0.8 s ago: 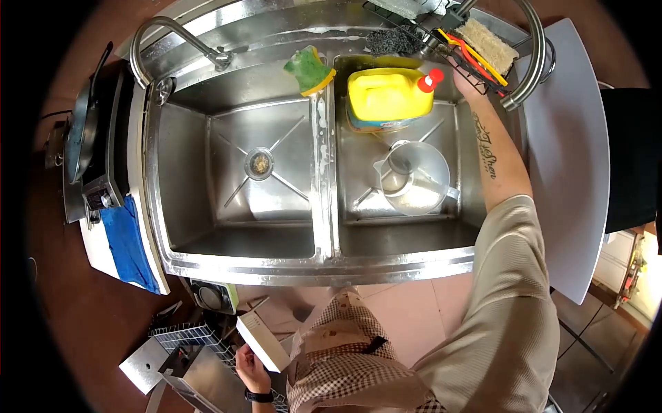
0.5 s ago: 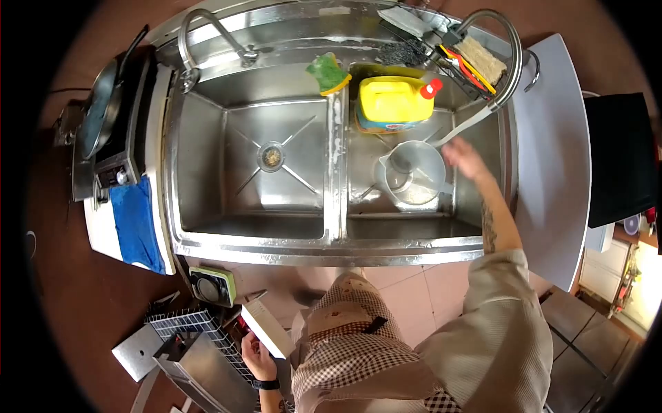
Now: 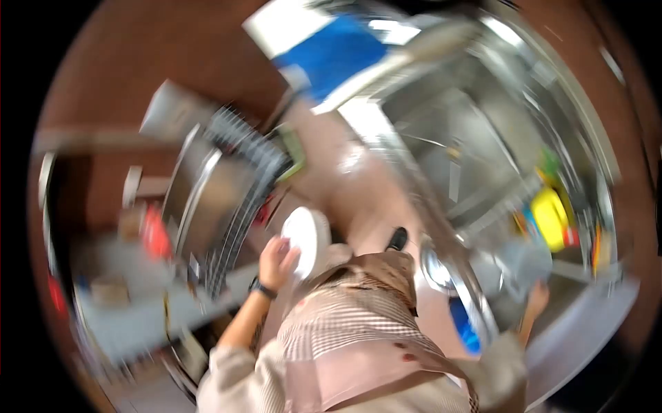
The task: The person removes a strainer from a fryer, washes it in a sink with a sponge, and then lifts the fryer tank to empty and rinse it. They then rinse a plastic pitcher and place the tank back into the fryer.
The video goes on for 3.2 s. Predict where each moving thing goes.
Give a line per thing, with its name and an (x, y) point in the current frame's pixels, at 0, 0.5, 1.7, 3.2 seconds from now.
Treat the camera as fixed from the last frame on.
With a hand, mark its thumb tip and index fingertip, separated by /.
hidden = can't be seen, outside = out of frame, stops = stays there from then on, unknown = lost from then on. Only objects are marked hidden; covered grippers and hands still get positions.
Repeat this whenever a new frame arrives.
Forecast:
round white plastic lid: (305, 242) (172, 296) (148, 261) (148, 261)
stainless steel fryer tank: (212, 201) (212, 201) (212, 201) (192, 195)
black power cord: hidden hidden (187, 223) (156, 187)
left hand: (295, 250)/(288, 244) (204, 296)/(202, 296) (194, 224)/(196, 225) (161, 207)/(161, 200)
right hand: (538, 280)/(540, 285) (410, 207)/(414, 207) (217, 178)/(226, 169) (194, 178)/(197, 176)

